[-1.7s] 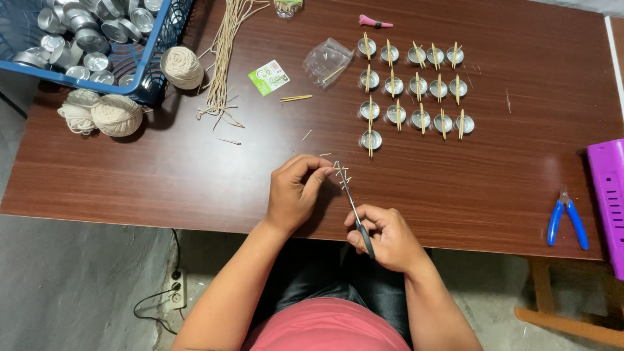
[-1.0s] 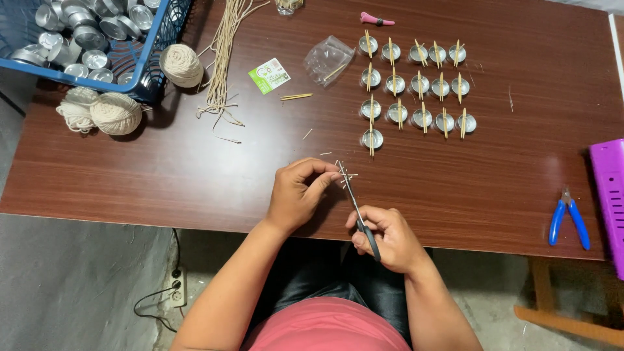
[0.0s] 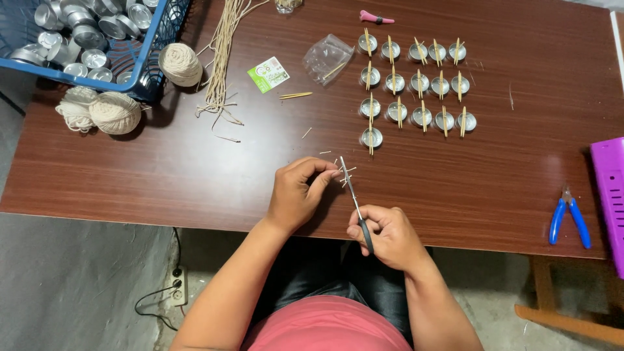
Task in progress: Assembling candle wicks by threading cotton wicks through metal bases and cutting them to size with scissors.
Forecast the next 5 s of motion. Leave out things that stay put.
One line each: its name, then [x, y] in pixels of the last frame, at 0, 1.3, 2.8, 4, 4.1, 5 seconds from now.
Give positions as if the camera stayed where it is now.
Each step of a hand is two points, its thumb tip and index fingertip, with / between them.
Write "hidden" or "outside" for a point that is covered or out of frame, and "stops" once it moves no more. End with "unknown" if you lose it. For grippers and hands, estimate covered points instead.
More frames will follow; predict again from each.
black-handled scissors: [359, 213] [383, 213] [524, 205] [544, 191] [548, 192] [556, 193]
left hand: [336, 169]/[337, 169] [349, 194]/[347, 141] [353, 206]/[317, 137] [310, 144]/[315, 146] [303, 137]/[306, 139] [218, 95]/[218, 90]
right hand: [346, 230]/[348, 230] [411, 231]/[374, 242] [503, 218]/[526, 215] [535, 206]/[546, 203] [537, 203]/[550, 198] [437, 167]/[438, 169]

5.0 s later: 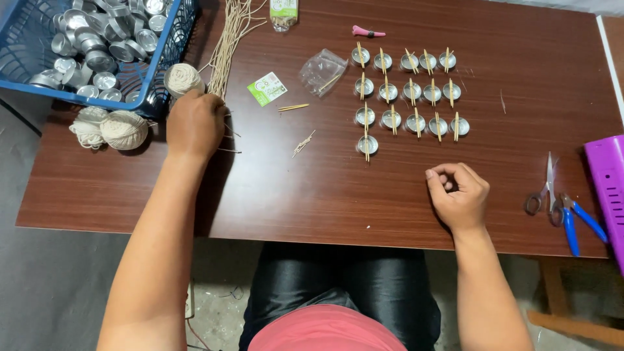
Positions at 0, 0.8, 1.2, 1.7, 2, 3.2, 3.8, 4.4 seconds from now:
pair of wooden toothpicks: [293, 107] [293, 107] [299, 110] [300, 113] [300, 115] [305, 99] [309, 136] [322, 125]
left hand: [220, 110]/[220, 105] [287, 107]/[284, 108] [283, 108]/[280, 107] [283, 112]/[281, 114] [283, 117]/[279, 113] [295, 107]/[295, 107] [300, 142]/[300, 140] [321, 134]/[320, 136]

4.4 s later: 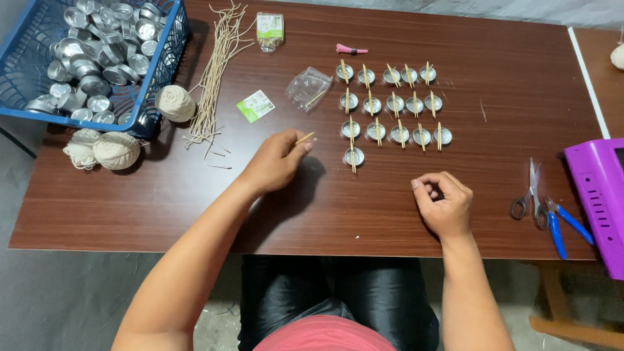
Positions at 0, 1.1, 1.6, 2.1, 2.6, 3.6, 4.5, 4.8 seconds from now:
pair of wooden toothpicks: [303, 139] [360, 194] [359, 197] [360, 199] [364, 203] [355, 200] [357, 202] [360, 203]
short cotton wick piece: [313, 140] [357, 200] [358, 202] stops
left hand: [308, 147]/[307, 149] [351, 197]/[360, 203] [355, 199]/[360, 202] [355, 201]/[361, 205] [358, 205]/[360, 213] [353, 205]/[353, 202] [354, 206]/[358, 202] [357, 208]/[362, 208]
right hand: [417, 179]/[417, 182] [374, 190]/[373, 187] [360, 194]/[361, 193] [358, 199]/[355, 194] [360, 201]/[356, 202] [357, 198]/[353, 195] [360, 195]/[355, 194] [362, 198]/[360, 198]

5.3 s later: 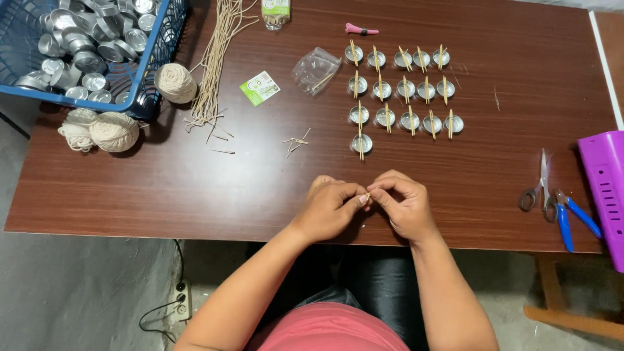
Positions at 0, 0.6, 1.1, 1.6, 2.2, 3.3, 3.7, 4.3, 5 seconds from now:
left hand: [369, 197]/[372, 202] [369, 197]/[373, 200] [366, 194]/[371, 199] [367, 194]/[370, 203] [362, 194]/[365, 199] [361, 193]/[365, 198] [366, 200]/[373, 202] [367, 201]/[370, 193] [361, 195]/[370, 189]
right hand: [368, 190]/[366, 191] [371, 185]/[370, 190] [400, 168]/[395, 161] [476, 94]/[470, 85] [479, 153]/[475, 147] [431, 231]/[431, 232] [383, 189]/[382, 186] [371, 191]/[369, 195] [367, 196]/[370, 194]

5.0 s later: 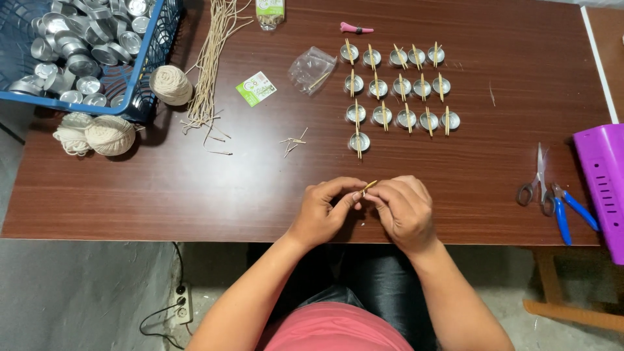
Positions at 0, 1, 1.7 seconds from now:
pair of wooden toothpicks: [367, 187] [373, 199] [354, 180]
short cotton wick piece: [364, 193] [368, 204] [349, 186]
left hand: [360, 193]/[369, 187] [363, 200]/[372, 197] [345, 186]/[352, 179]
right hand: [366, 193]/[369, 191] [369, 193]/[374, 197] [360, 189]/[357, 183]

